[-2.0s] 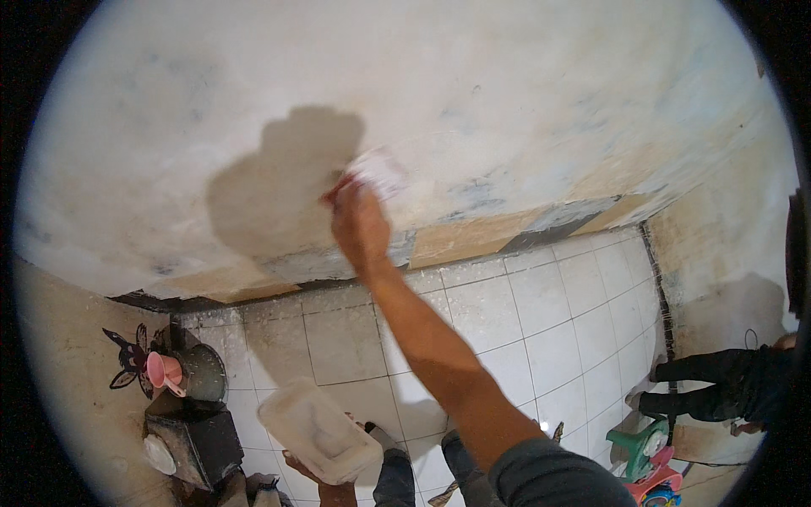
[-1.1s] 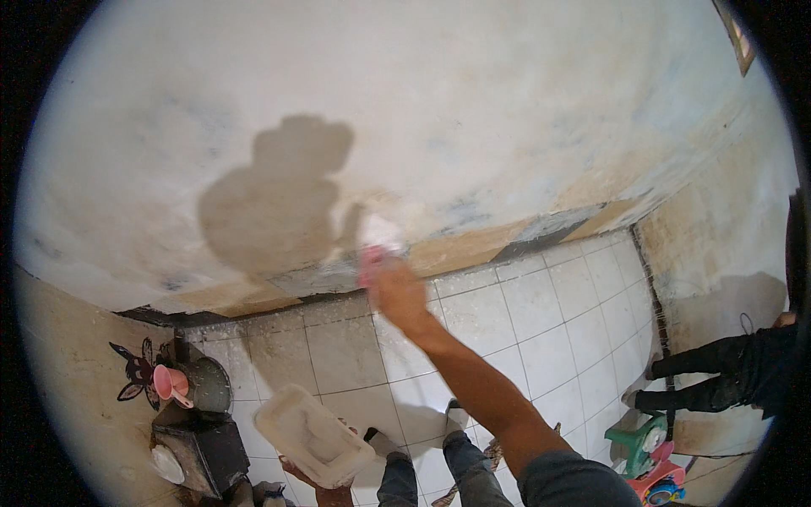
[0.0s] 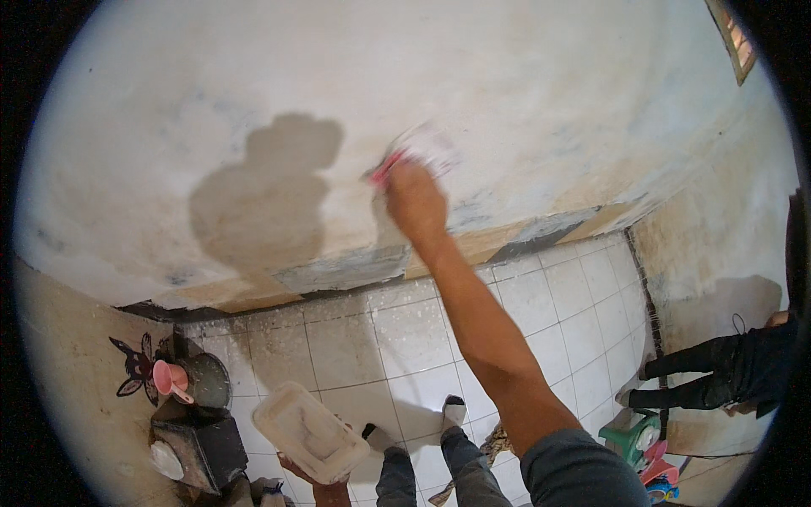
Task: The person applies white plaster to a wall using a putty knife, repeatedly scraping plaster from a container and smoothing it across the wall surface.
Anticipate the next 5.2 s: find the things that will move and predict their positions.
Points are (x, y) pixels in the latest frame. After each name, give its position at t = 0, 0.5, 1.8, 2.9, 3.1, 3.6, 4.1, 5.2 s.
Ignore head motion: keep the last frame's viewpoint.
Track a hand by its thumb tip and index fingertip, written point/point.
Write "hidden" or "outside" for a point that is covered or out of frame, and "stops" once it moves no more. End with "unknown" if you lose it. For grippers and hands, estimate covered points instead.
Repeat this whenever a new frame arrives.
red plastic putty knife: (411, 156) (511, 173) (354, 260) (320, 223) (402, 257) (372, 259) (470, 231) (381, 260)
rectangular plastic plaster container: (310, 432) (306, 435) (306, 433) (308, 430) (312, 427) (337, 421) (359, 419) (346, 433)
left hand: (275, 456)/(300, 413) (273, 459)/(298, 415) (279, 453)/(301, 414) (278, 451)/(299, 411) (283, 449)/(305, 408) (311, 438)/(334, 401) (333, 436)/(355, 403) (318, 450)/(342, 417)
right hand: (404, 188)/(403, 179) (499, 171)/(512, 173) (352, 270)/(352, 259) (327, 235)/(338, 219) (404, 267)/(408, 254) (379, 264)/(385, 262) (462, 238)/(466, 238) (383, 274)/(386, 265)

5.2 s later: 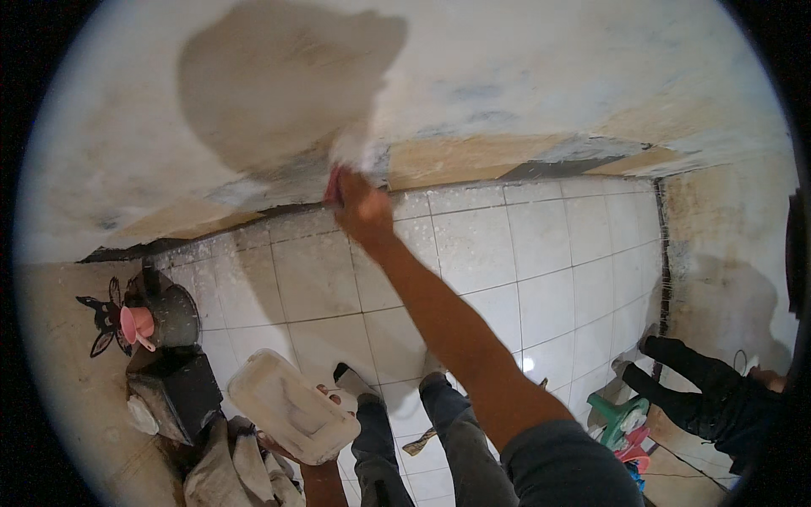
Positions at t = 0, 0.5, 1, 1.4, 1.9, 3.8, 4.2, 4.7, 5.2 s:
red plastic putty knife: (347, 169) (437, 131) (466, 129) (524, 175) (434, 192) (545, 114) (296, 164) hidden (369, 172)
rectangular plastic plaster container: (294, 407) (303, 406) (321, 398) (333, 397) (334, 397) (280, 413) (268, 413) (258, 414) (273, 414)
left hand: (260, 429)/(292, 383) (274, 431)/(306, 382) (281, 418)/(311, 376) (299, 421)/(327, 371) (298, 430)/(321, 378) (238, 441)/(273, 390) (232, 433)/(263, 390) (224, 437)/(252, 384) (243, 433)/(272, 392)
right hand: (349, 188)/(353, 176) (420, 142)/(433, 140) (448, 149)/(453, 144) (514, 171)/(515, 175) (423, 203)/(427, 198) (532, 107)/(529, 111) (297, 202)/(295, 176) outside (369, 210)/(366, 207)

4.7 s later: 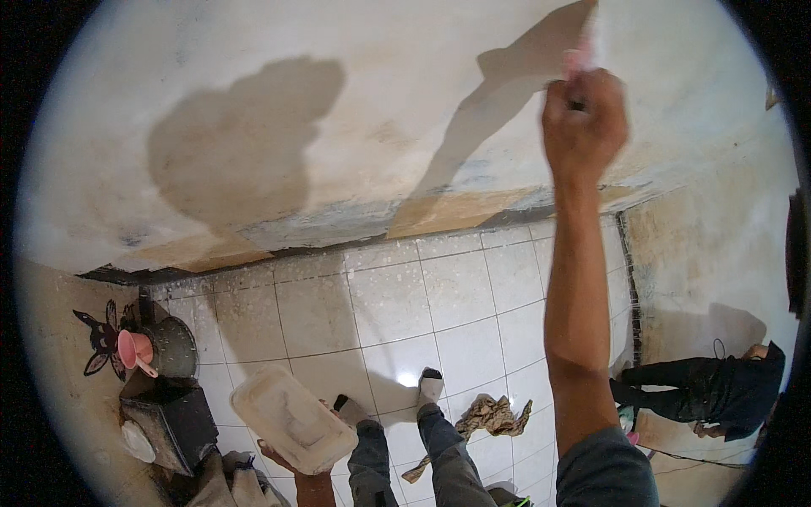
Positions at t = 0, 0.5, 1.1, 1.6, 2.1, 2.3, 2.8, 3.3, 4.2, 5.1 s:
red plastic putty knife: (582, 51) (405, 217) (370, 211) (452, 181) (369, 207) (372, 147) (409, 183) (332, 192) (546, 378) (684, 506)
rectangular plastic plaster container: (294, 421) (300, 426) (301, 429) (297, 429) (287, 433) (291, 435) (284, 433) (278, 437) (313, 476) outside
left hand: (259, 444)/(287, 395) (270, 445)/(299, 406) (271, 451)/(296, 406) (261, 453)/(291, 409) (256, 457)/(281, 412) (261, 457)/(287, 412) (253, 458)/(277, 413) (252, 464)/(273, 413) (258, 501)/(283, 452) outside
right hand: (546, 88)/(556, 98) (403, 245)/(402, 242) (373, 232)/(368, 226) (428, 185)/(435, 185) (360, 241)/(361, 234) (349, 196)/(351, 188) (393, 177)/(397, 182) (328, 227)/(327, 224) (532, 404)/(543, 399) unknown

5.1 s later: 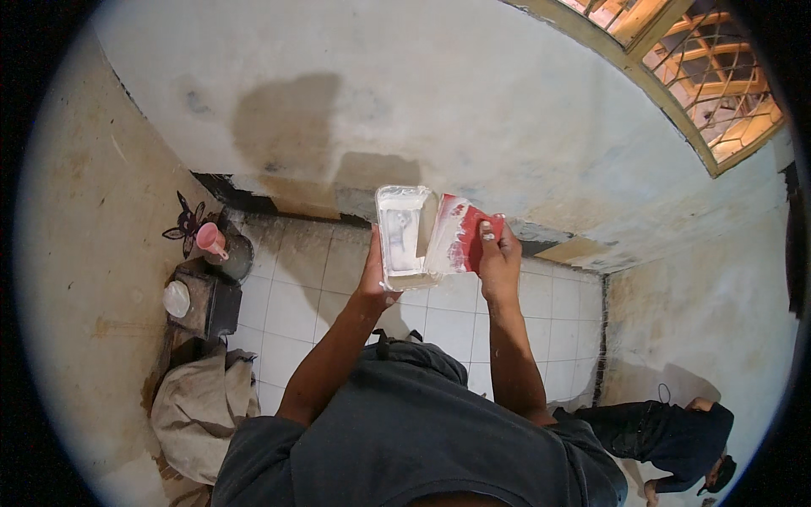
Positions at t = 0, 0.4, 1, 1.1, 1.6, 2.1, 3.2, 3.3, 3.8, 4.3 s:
red plastic putty knife: (463, 236) (465, 231) (477, 231) (472, 231) (470, 227) (468, 218) (462, 209) (460, 214) (449, 228) (446, 241)
rectangular plastic plaster container: (409, 237) (408, 236) (407, 231) (404, 230) (402, 227) (426, 224) (423, 221) (424, 221) (424, 221) (424, 237)
left hand: (374, 227)/(412, 218) (376, 224)/(413, 217) (388, 287)/(391, 207) (382, 265)/(394, 210) (373, 215)/(406, 204) (396, 211)/(425, 209) (405, 204)/(431, 211) (406, 205)/(429, 213) (405, 208)/(430, 213) (404, 222)/(423, 227)
right hand: (488, 221)/(479, 224) (481, 213)/(480, 223) (500, 210)/(493, 216) (494, 212)/(487, 218) (491, 204)/(482, 208) (484, 198)/(478, 205) (474, 190)/(478, 196) (470, 195)/(474, 200) (464, 214)/(464, 213) (462, 229)/(455, 236)

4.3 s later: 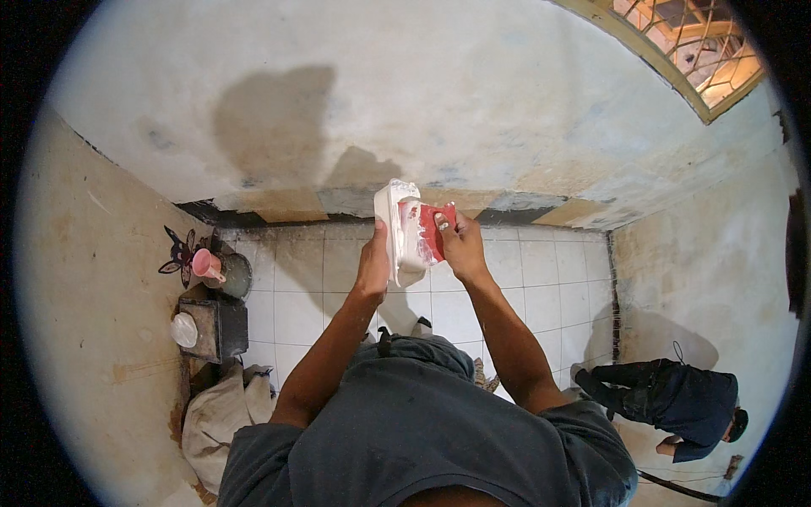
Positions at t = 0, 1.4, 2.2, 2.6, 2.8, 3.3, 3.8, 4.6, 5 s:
red plastic putty knife: (424, 232) (424, 195) (424, 206) (439, 211) (418, 193) (437, 200) (440, 195) (445, 217) (429, 219)
rectangular plastic plaster container: (400, 232) (368, 298) (367, 301) (368, 299) (365, 301) (368, 304) (377, 303) hidden hidden
left hand: (376, 222)/(399, 221) (348, 293)/(358, 288) (348, 298)/(359, 294) (347, 297)/(358, 292) (346, 298)/(356, 294) (347, 300)/(359, 297) (356, 299)/(366, 295) unknown
right hand: (439, 218)/(434, 225) (430, 196)/(430, 195) (420, 210)/(420, 207) (429, 211)/(436, 209) (411, 201)/(421, 195) (428, 203)/(433, 201) (432, 201)/(438, 198) (439, 225)/(440, 219) (421, 230)/(424, 221)

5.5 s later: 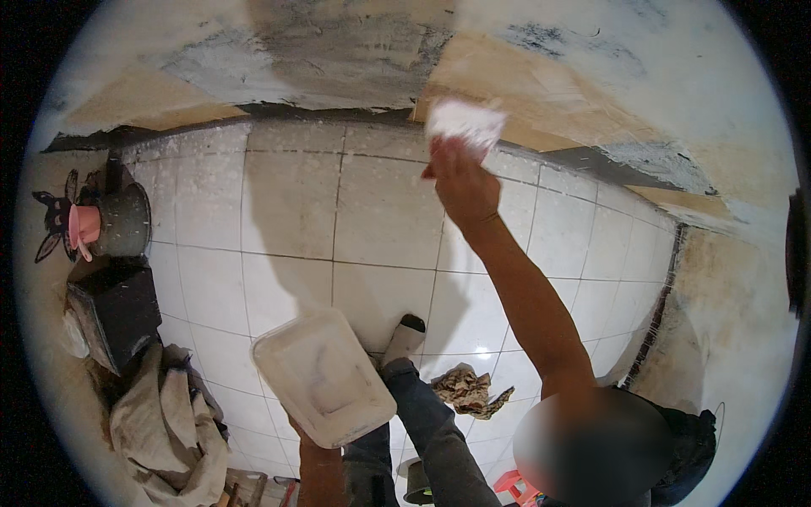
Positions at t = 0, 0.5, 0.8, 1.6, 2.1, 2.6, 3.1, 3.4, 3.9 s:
red plastic putty knife: (463, 133) (569, 170) (522, 83) (525, 370) (477, 403) (488, 398) (474, 379) (471, 386) (529, 311)
rectangular plastic plaster container: hidden hidden hidden (345, 360) (360, 372) (382, 388) (391, 377) (415, 385) (328, 329)
right hand: (431, 156)/(436, 134) (548, 176)/(555, 168) (498, 90)/(517, 83) (572, 387)/(563, 373) (548, 392)/(527, 393) (550, 382)/(540, 358) (542, 357)/(524, 351) (528, 367)/(517, 354) (593, 306)/(562, 298)

